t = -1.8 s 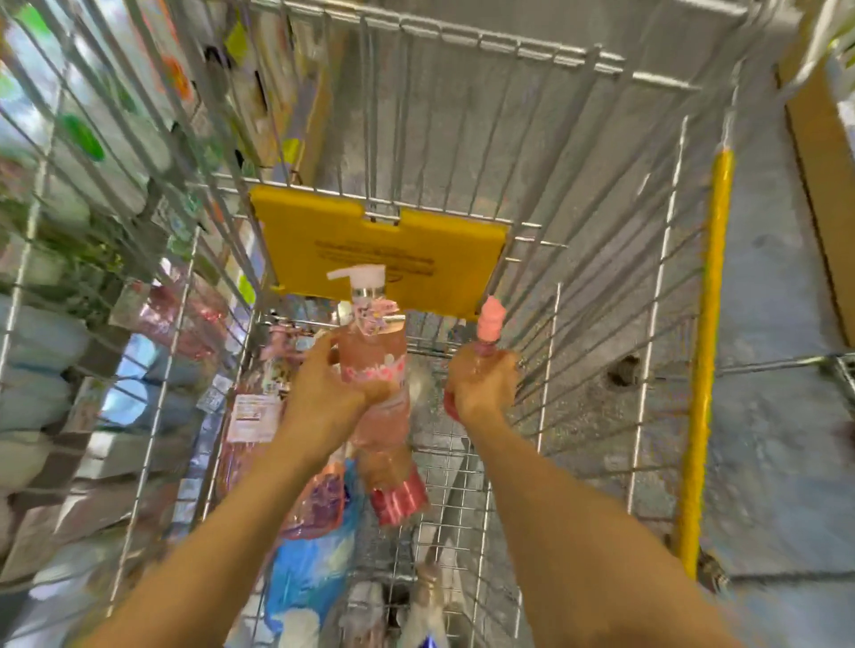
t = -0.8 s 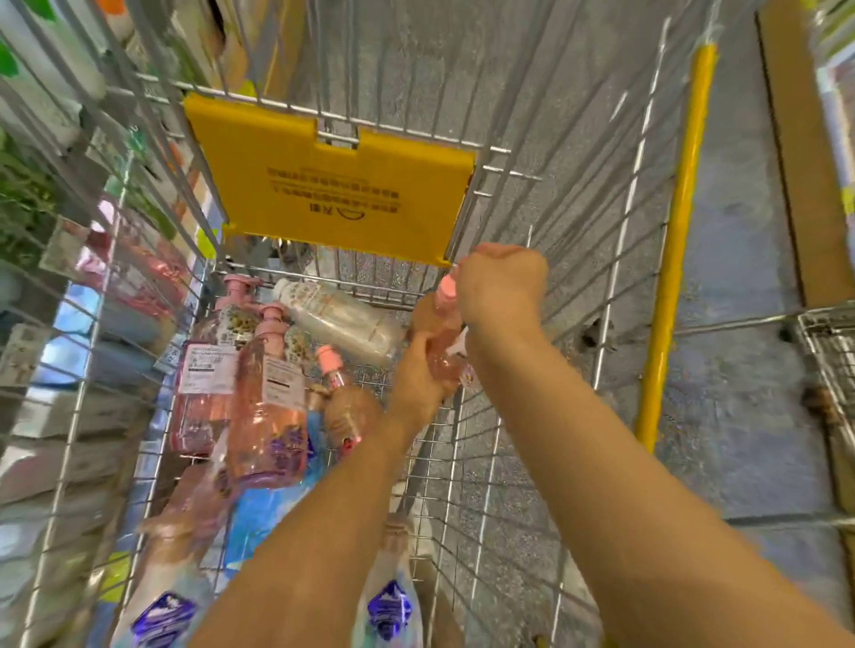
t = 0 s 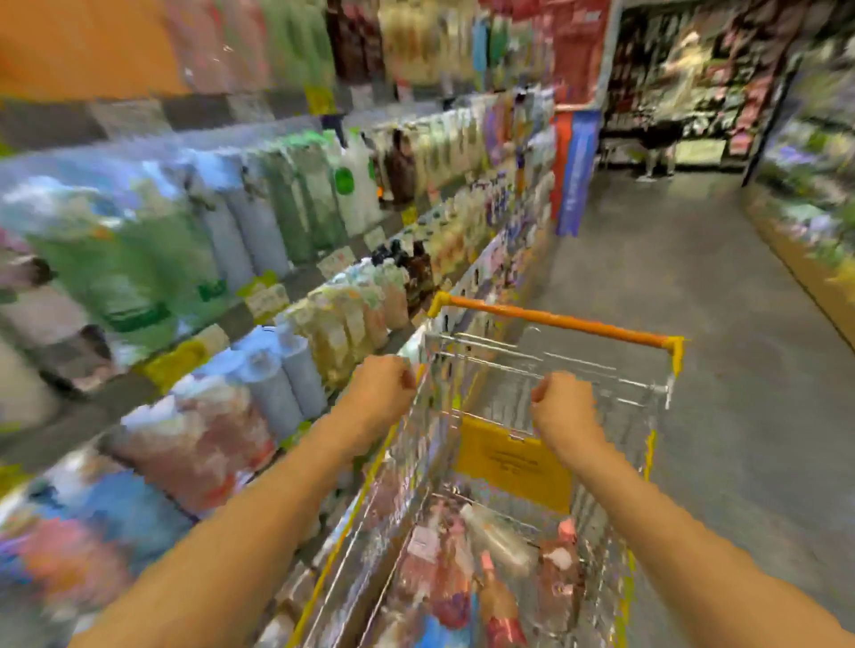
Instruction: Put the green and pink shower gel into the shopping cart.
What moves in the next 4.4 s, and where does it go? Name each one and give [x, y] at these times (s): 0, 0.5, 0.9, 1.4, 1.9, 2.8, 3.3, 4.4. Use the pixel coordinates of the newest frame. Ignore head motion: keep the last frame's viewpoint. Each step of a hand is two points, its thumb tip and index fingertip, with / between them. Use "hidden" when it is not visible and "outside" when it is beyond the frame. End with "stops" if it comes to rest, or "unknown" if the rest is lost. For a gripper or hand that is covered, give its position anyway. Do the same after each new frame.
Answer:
yellow-green bottle with white pump: hidden hidden hidden hidden hidden hidden [10, 593] [446, 597]
peach-pink bottle with pink pump: hidden hidden hidden hidden hidden hidden outside [539, 607]
right hand: [540, 402]/[533, 402] [6, 647]/outside unknown

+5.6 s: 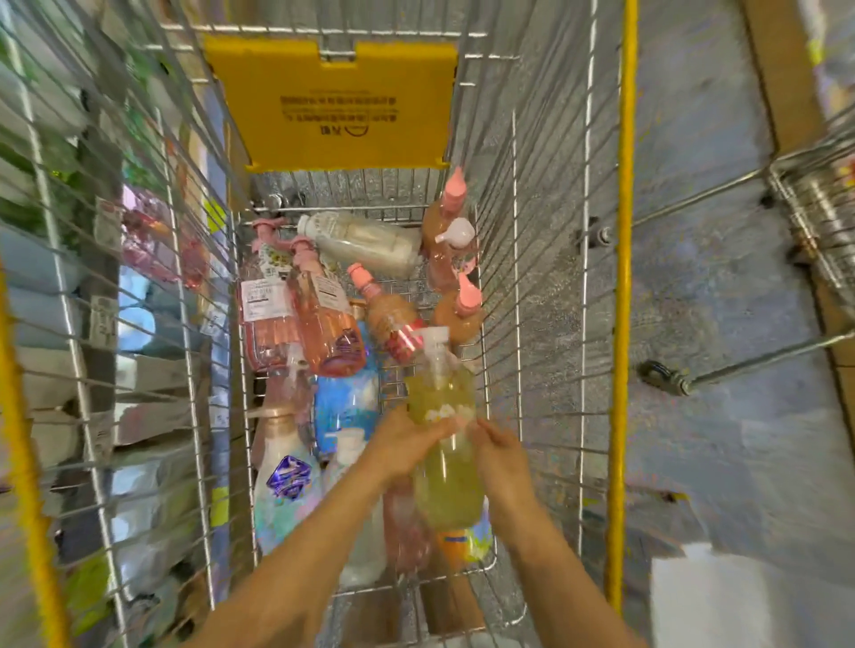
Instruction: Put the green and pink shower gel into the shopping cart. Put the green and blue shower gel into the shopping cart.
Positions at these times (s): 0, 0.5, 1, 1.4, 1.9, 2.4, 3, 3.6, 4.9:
yellow-green bottle with white pump: [445, 438] [469, 412] [412, 469] stops
left hand: [469, 418]/[457, 412] [466, 411]/[468, 409] [296, 405]/[288, 418] unknown
right hand: [465, 423]/[455, 423] [464, 447]/[473, 420] [386, 427]/[373, 413] unknown

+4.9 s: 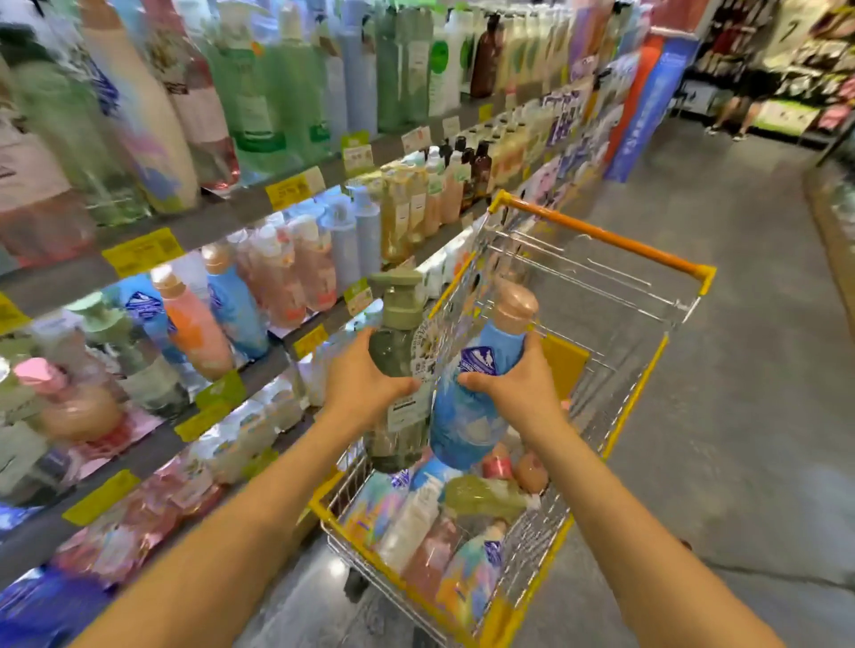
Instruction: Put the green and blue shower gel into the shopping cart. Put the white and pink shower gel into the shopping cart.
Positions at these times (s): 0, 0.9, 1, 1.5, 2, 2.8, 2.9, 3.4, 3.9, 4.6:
dark green labelled pump bottle: [399, 381] [399, 534] [400, 540] [398, 542] [398, 542] [391, 546] stops
blue bottle with gold pump: [477, 387] [457, 495] [456, 497] [432, 499] [421, 517] [443, 523] stops
left hand: [421, 383]/[392, 337] [407, 507]/[370, 513] [404, 512]/[367, 518] [375, 512]/[374, 519] [355, 503]/[356, 498] [252, 521]/[251, 522] [141, 569]/[146, 572] outside outside outside
right hand: [457, 374]/[495, 337] [446, 494]/[445, 458] [445, 497]/[442, 463] [411, 491]/[416, 461] [392, 518]/[401, 495] [351, 485]/[346, 491] [279, 495]/[273, 502] outside outside outside

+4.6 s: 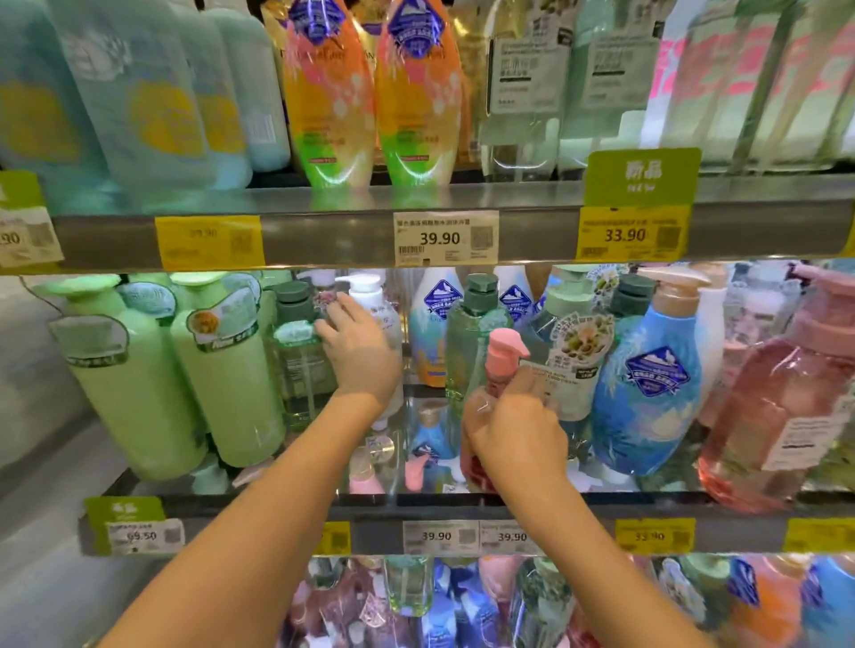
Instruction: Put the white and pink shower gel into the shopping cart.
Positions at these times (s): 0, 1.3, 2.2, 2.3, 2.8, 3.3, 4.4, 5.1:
white pump bottle: [374, 341] outside hidden outside outside outside outside outside
peach-pink bottle with pink pump: [494, 414] outside hidden hidden hidden outside outside hidden
left hand: [390, 342]/[336, 293] outside unknown
right hand: [486, 385]/[521, 372] outside unknown

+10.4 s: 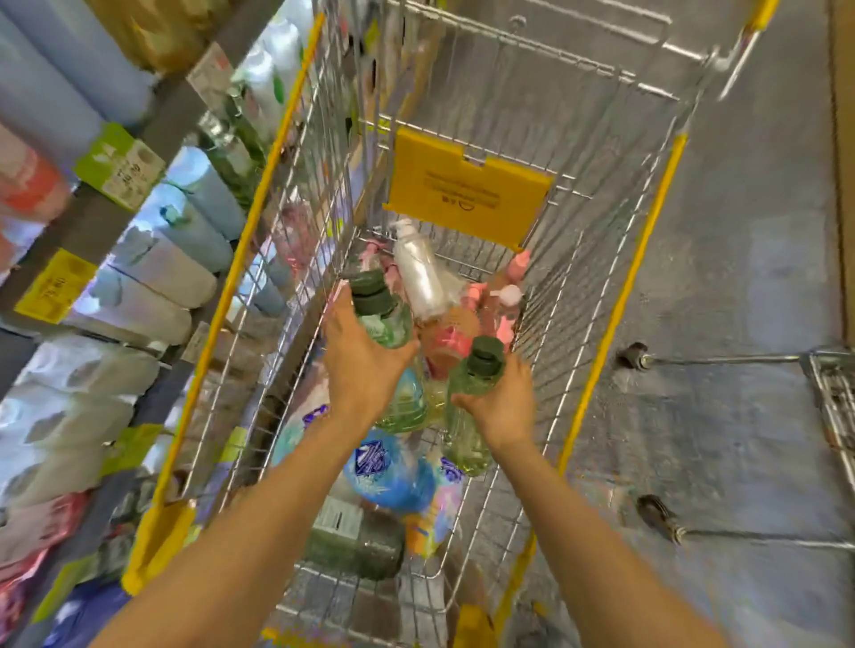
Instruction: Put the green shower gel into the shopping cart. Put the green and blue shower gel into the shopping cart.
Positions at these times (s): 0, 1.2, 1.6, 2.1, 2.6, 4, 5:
clear green bottle with dark cap: [387, 354] [429, 405] [428, 400] [428, 400] hidden hidden hidden
clear green bottle with dark cap: [473, 408] [477, 411] [475, 433] [475, 433] hidden hidden hidden
left hand: [425, 340]/[354, 288] [452, 371]/[412, 328] [392, 343]/[388, 349] outside unknown
right hand: [448, 392]/[492, 351] [467, 361]/[466, 364] [473, 358]/[465, 357] [153, 463]/[160, 452] unknown

